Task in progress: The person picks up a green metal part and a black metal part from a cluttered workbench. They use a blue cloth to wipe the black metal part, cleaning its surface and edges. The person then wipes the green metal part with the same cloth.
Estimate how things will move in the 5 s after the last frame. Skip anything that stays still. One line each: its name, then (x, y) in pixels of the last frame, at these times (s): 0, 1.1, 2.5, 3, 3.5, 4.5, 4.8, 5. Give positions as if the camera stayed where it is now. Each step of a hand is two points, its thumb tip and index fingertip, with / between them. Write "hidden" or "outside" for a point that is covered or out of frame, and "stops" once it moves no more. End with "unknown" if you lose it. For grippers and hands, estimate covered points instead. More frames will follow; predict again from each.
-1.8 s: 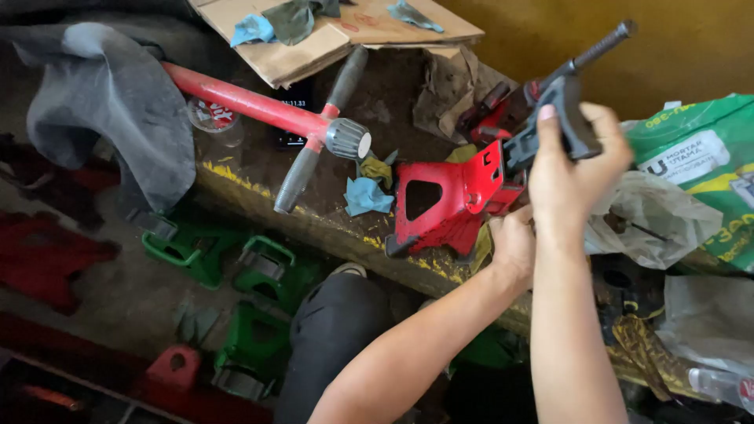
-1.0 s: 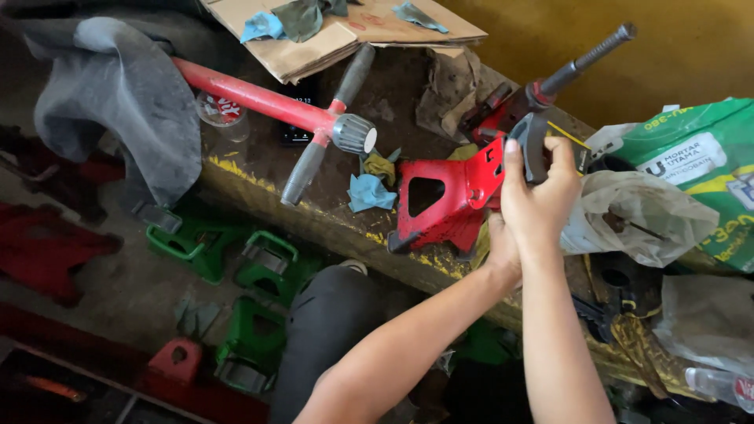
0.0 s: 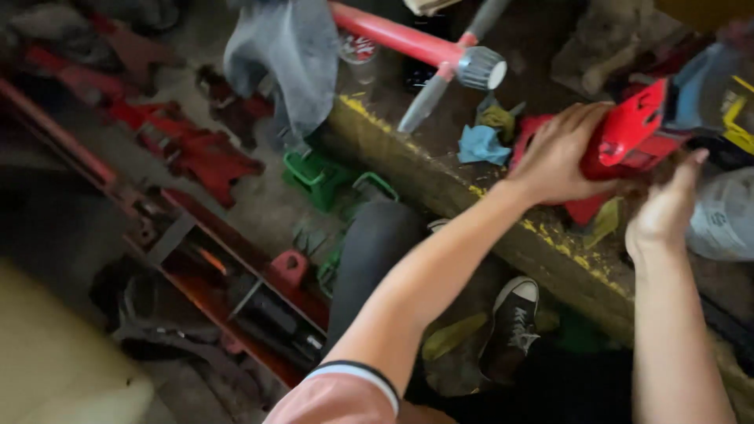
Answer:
red jack stand base: (601, 147) outside (175, 198) (178, 198) (152, 216) stops
black ratchet post of red stand: (701, 92) outside (122, 163) (130, 177) (72, 202) stops
green jack stand base: (316, 177) (316, 177) (316, 177) (316, 177) (316, 177) (299, 188) (296, 184) (295, 182)
black ratchet post of green stand: (289, 137) (289, 137) (289, 137) (289, 137) (289, 137) (285, 166) (284, 160) (283, 157)
left hand: (626, 191)/(614, 98) outside/(320, 369) (222, 177)/(177, 170) (239, 185)/(197, 179) (254, 196)/(221, 210) (255, 173)/(273, 176) (246, 169)/(267, 175) (241, 168)/(266, 175)

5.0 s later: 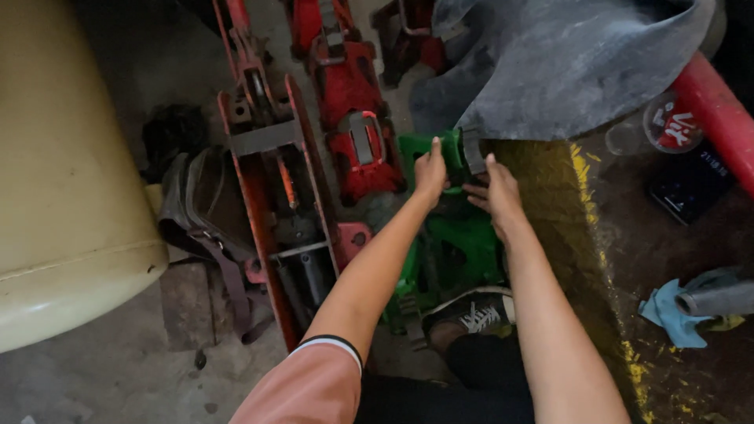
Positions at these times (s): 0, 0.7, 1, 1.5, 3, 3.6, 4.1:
green jack stand base: (430, 159) (424, 158) (427, 154) (428, 183) outside outside outside
black ratchet post of green stand: (474, 153) (465, 149) (473, 131) (501, 187) outside outside outside
left hand: (434, 139)/(447, 160) (471, 139)/(450, 151) (478, 117)/(456, 132) (509, 162)/(481, 168) unknown
right hand: (491, 159)/(479, 163) (516, 162)/(487, 164) (517, 163)/(489, 166) (482, 172)/(473, 159) outside outside outside

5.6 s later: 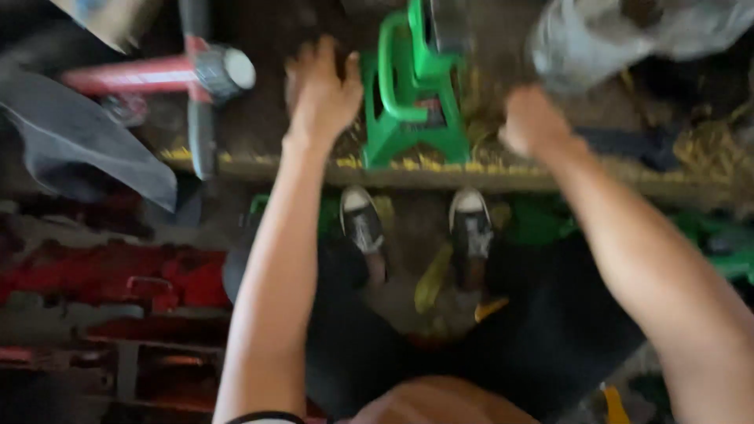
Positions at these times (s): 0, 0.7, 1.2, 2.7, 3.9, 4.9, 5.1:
blue and yellow cloth bunch: hidden hidden (373, 139) (383, 131) (374, 118) (371, 70) (446, 42)
olive yellow rag: (431, 280) (431, 280) (450, 276) hidden (524, 256) (612, 132) (633, 103)
left hand: (353, 69)/(340, 52) (352, 134)/(355, 119) (357, 142)/(360, 129) (354, 116)/(360, 96) (361, 115)/(369, 95) (373, 55)/(379, 9) (441, 42)/outside
right hand: (508, 134)/(501, 118) (463, 249)/(467, 235) (438, 261)/(438, 249) (419, 242)/(419, 240) (529, 254)/(529, 241) (619, 118)/(619, 112) (522, 115)/(545, 13)

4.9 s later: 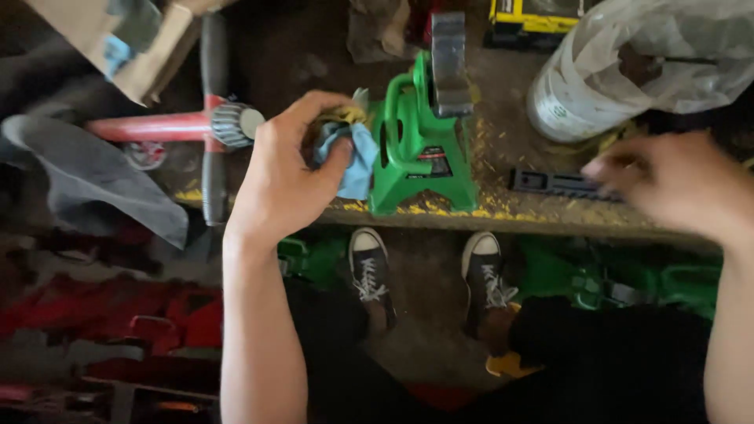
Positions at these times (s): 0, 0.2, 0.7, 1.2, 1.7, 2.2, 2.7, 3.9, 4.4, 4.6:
green jack stand base: (422, 147) (422, 147) (422, 147) (429, 144) (460, 146) (451, 142) (436, 147) (426, 171) (411, 159) (398, 133)
black ratchet post of green stand: (449, 65) (449, 65) (449, 65) (442, 63) (444, 70) (435, 62) (442, 77) (450, 103) (458, 64) (470, 32)
blue and yellow cloth bunch: (350, 151) (413, 139) outside (491, 102) (468, 109) (477, 184) (463, 169) hidden (495, 63) (501, 17)
olive yellow rag: (594, 174) (611, 145) stops
left hand: (348, 146)/(351, 106) (402, 149)/(390, 90) (452, 78)/(426, 21) (483, 109)/(424, 38) (493, 111)/(436, 38) (478, 107)/(421, 38) (476, 110)/(411, 34) (482, 131)/(413, 58) (498, 112)/(405, 54) (502, 95)/(403, 37)
right hand: (598, 174)/(599, 166) (481, 212)/(492, 129) (573, 15)/outside (468, 131)/(463, 101) (468, 113)/(465, 91) (474, 167)/(476, 145) (460, 171)/(478, 153) (461, 83)/(460, 63) (500, 54)/(504, 48) (506, 11)/(502, 2)

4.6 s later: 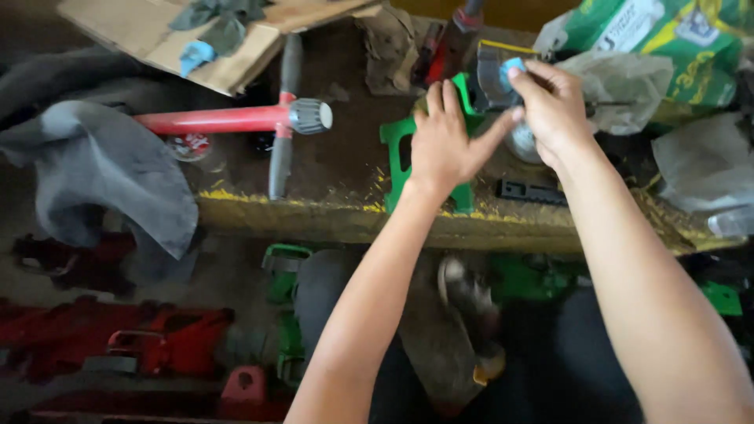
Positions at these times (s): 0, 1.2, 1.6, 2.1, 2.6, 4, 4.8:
green jack stand base: (430, 153) (472, 139) (468, 140) (462, 129) (464, 132) (497, 79) (457, 153)
black ratchet post of green stand: (492, 80) (463, 84) (468, 93) (479, 85) (474, 88) (502, 44) (474, 108)
blue and yellow cloth bunch: (512, 73) (503, 43) (434, 75) (461, 72) (486, 70) (546, 38) (458, 68)
left hand: (516, 125)/(440, 82) (477, 119)/(444, 65) (482, 128)/(448, 78) (486, 126)/(429, 71) (481, 128)/(435, 71) (514, 97)/outside (462, 77)/(460, 57)
right hand: (516, 69)/(512, 63) (492, 33)/(479, 51) (469, 28)/(452, 67) (475, 65)/(461, 82) (484, 68)/(475, 80) (580, 1)/(547, 18) (491, 33)/(457, 44)

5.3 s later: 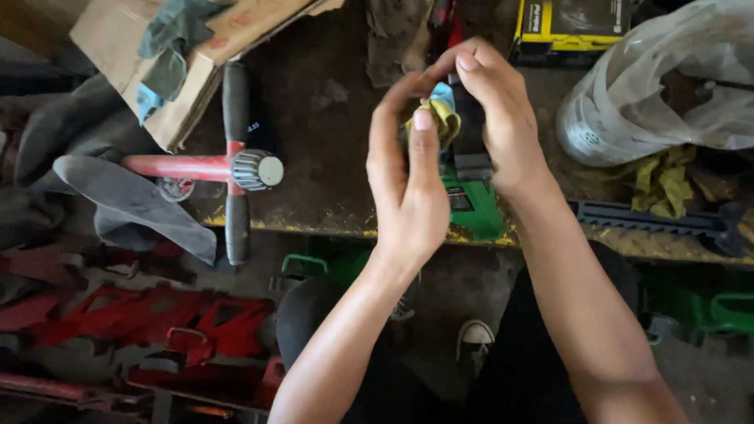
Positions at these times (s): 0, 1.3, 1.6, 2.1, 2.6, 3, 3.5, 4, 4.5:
green jack stand base: (465, 194) (444, 183) (440, 189) (447, 196) (452, 186) (450, 182) (463, 178) (483, 170) (488, 186)
black ratchet post of green stand: (470, 141) (458, 126) (452, 131) (458, 120) (471, 119) (487, 119) (599, 100) (662, 310) (670, 193)
blue and yellow cloth bunch: (437, 115) hidden hidden (399, 88) (428, 168) (441, 162) (475, 177) hidden hidden
left hand: (424, 123)/(412, 81) (425, 93)/(427, 99) (431, 82)/(425, 115) (424, 76)/(422, 78) (428, 118)/(449, 137) (429, 114)/(450, 131) (471, 133)/(483, 138) (464, 155)/(438, 153) (509, 124)/(462, 123)
right hand: (471, 63)/(438, 83) (472, 112)/(461, 117) (482, 104)/(472, 112) (494, 75)/(482, 68) (433, 180)/(447, 71) (443, 176)/(458, 61) outside outside outside

